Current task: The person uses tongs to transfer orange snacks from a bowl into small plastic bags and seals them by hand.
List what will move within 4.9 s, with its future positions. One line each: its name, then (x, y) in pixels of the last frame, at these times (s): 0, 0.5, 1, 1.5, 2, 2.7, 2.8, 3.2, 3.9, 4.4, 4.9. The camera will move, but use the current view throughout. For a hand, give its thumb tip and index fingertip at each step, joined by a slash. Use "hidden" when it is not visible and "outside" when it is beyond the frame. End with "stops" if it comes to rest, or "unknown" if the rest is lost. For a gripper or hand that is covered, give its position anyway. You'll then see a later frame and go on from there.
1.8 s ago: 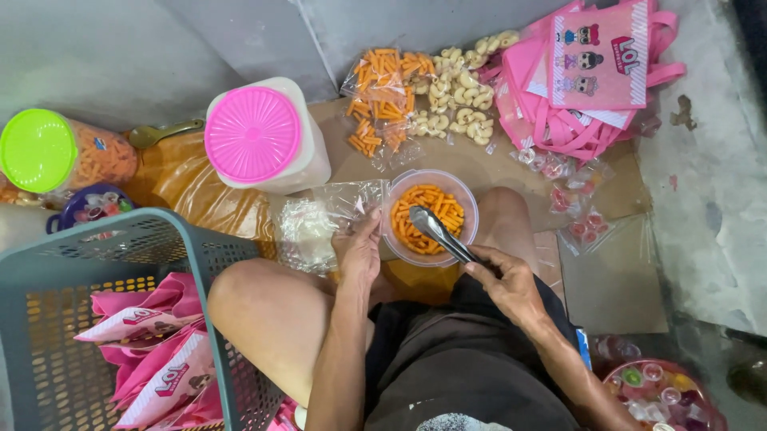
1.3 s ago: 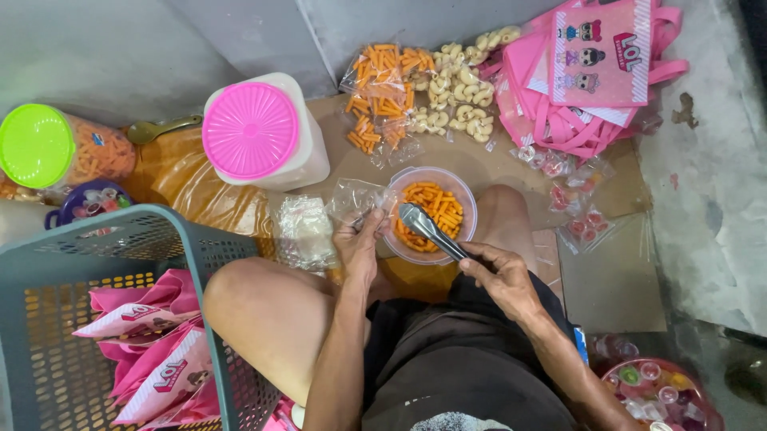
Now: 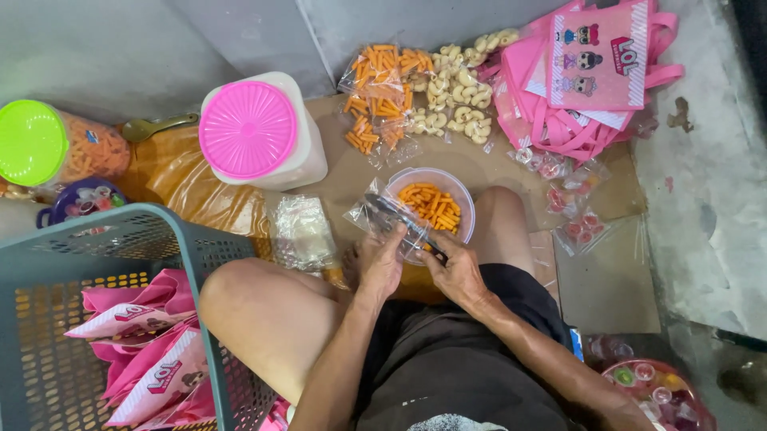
metal tongs: (405, 224) (411, 257) (426, 247) (436, 213) (452, 232) (443, 218) (439, 214) (433, 208) (451, 215) (402, 236) (441, 215)
small clear plastic snack bag: (386, 219) (364, 236) (349, 232) (349, 226) (348, 224) (348, 221) (350, 221) (350, 221) (347, 220) (358, 219) (352, 217)
left hand: (407, 222)/(400, 211) (359, 214)/(375, 217) (350, 209)/(353, 217) (334, 203)/(346, 214) (330, 202)/(347, 211) (336, 200)/(348, 210) (338, 200)/(348, 210) (336, 201)/(347, 211) (331, 202)/(345, 211) (357, 198)/(367, 208) (347, 204)/(355, 210)
right hand: (417, 252)/(421, 233) (420, 270)/(416, 250) (441, 268)/(434, 243) (456, 224)/(449, 218) (470, 251)/(464, 229) (466, 239)/(459, 222) (465, 228)/(460, 224) (457, 217)/(454, 215) (467, 232)/(465, 217) (422, 254)/(414, 232) (464, 226)/(458, 222)

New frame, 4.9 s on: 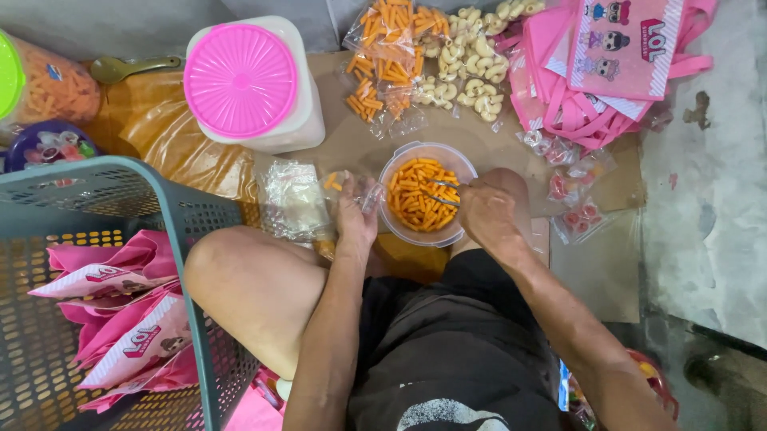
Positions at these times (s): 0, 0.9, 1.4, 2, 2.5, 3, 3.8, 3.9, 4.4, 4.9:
metal tongs: (446, 193) (399, 206) (441, 199) (445, 202) (397, 205) (416, 199) (435, 202) (435, 201) (432, 196) (410, 210)
right hand: (469, 206)/(463, 201) (432, 224)/(422, 215) (464, 214)/(459, 206) (473, 213)/(473, 208) (425, 229)/(416, 205) (439, 216)/(436, 206) (462, 207)/(459, 213) (462, 206)/(460, 211) (448, 192)/(451, 196) (450, 234)/(440, 221)

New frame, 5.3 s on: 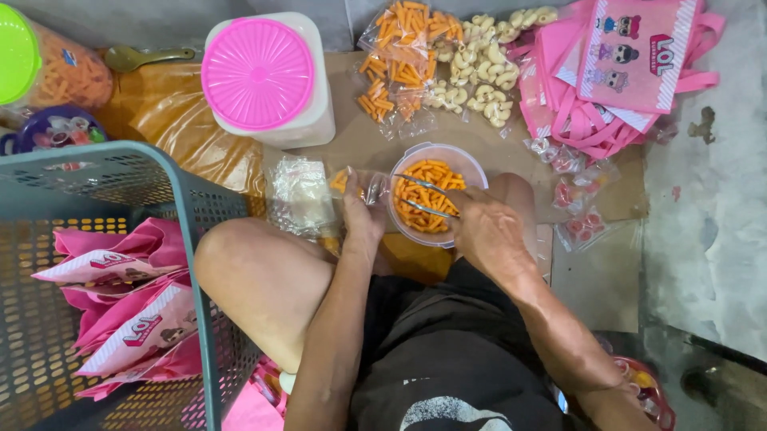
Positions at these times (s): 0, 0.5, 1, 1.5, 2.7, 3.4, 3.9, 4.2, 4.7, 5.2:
metal tongs: (429, 198) (423, 214) (416, 210) (407, 204) (455, 219) (442, 206) (416, 212) (448, 216) (403, 203) (429, 196)
left hand: (351, 170)/(362, 179) (353, 170)/(363, 176) (372, 168)/(383, 176) (365, 168)/(380, 177) (356, 167)/(368, 177) (352, 168)/(364, 176) (353, 170)/(366, 176) (354, 169)/(365, 177) (371, 167)/(389, 176) (355, 170)/(364, 177)
right hand: (445, 225)/(445, 203) (438, 226)/(447, 224) (447, 231)/(439, 219) (428, 226)/(423, 208) (475, 235)/(469, 219) (459, 226)/(457, 208) (428, 218)/(431, 218) (464, 232)/(462, 220) (423, 227)/(424, 206) (441, 221)/(450, 207)

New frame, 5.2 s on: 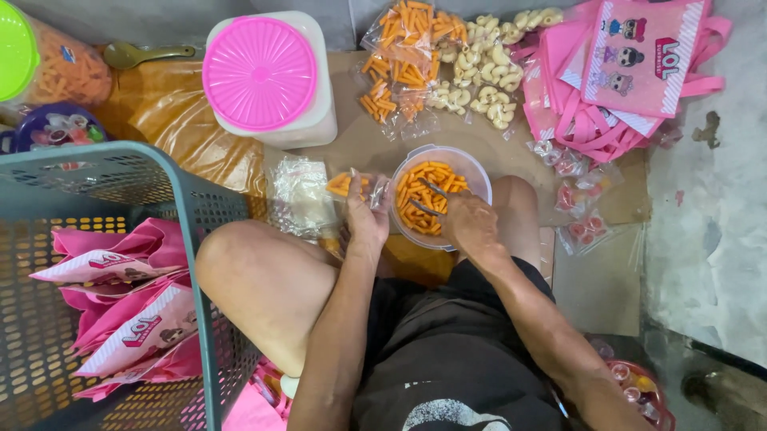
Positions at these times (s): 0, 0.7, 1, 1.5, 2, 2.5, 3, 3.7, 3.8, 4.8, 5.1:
metal tongs: (430, 198) (443, 206) (426, 211) (414, 208) (441, 176) (451, 178) (445, 197) (436, 211) (427, 207) (465, 207) (442, 212)
left hand: (357, 171)/(366, 178) (351, 168)/(360, 177) (358, 168)/(372, 176) (371, 170)/(381, 178) (361, 170)/(370, 179) (355, 169)/(366, 178) (354, 171)/(366, 182) (356, 166)/(369, 179) stops
right hand: (442, 222)/(452, 208) (459, 232)/(462, 208) (445, 240)/(448, 209) (435, 234)/(435, 207) (458, 187)/(460, 186) (476, 191)/(474, 194) (465, 206)/(460, 205) (462, 235)/(457, 217) (453, 233)/(446, 213) (482, 222)/(481, 205) (450, 225)/(464, 222)

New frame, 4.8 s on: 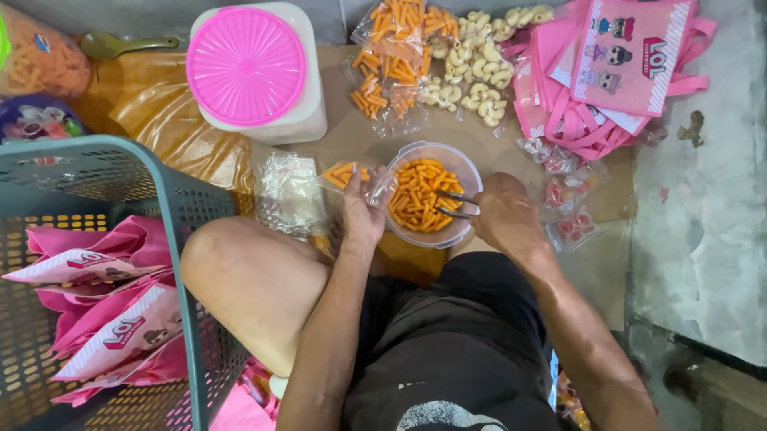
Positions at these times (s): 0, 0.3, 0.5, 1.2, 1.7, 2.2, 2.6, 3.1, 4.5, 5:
metal tongs: (457, 205) (433, 209) (439, 212) (425, 206) (455, 206) (467, 207) (426, 204) (413, 207) (423, 210) (416, 207)
right hand: (473, 219)/(473, 203) (442, 223)/(455, 220) (454, 226)/(464, 221) (444, 232)/(440, 202) (476, 214)/(472, 208) (476, 226)/(474, 208) (441, 228)/(441, 204) (438, 232)/(437, 210) (458, 236)/(450, 218) (446, 233)/(437, 215)

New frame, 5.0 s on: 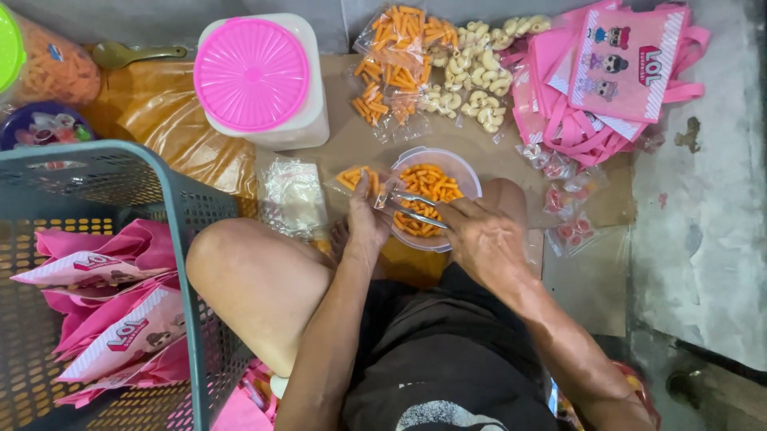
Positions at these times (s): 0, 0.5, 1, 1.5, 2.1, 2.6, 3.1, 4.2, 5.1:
metal tongs: (416, 208) (453, 211) (441, 218) (436, 220) (433, 210) (480, 206) (460, 197) hidden hidden
small clear plastic snack bag: (366, 183) (358, 183) (358, 184) (357, 185) (371, 185) (374, 181) (392, 178) (455, 218) (452, 226)
left hand: (366, 170)/(381, 174) (359, 169)/(368, 175) (359, 168)/(368, 176) (356, 169)/(364, 178) (366, 169)/(383, 172) (372, 165)/(381, 171) (426, 168)/(420, 169) (453, 201)/(456, 192) (443, 204)/(434, 180)
right hand: (445, 234)/(436, 216) (477, 213)/(469, 214) (462, 221)/(458, 231) (471, 235)/(458, 223) (469, 235)/(458, 211) (493, 236)/(502, 206) (447, 199)/(458, 183) (463, 211)/(472, 201) (476, 197)/(475, 202)

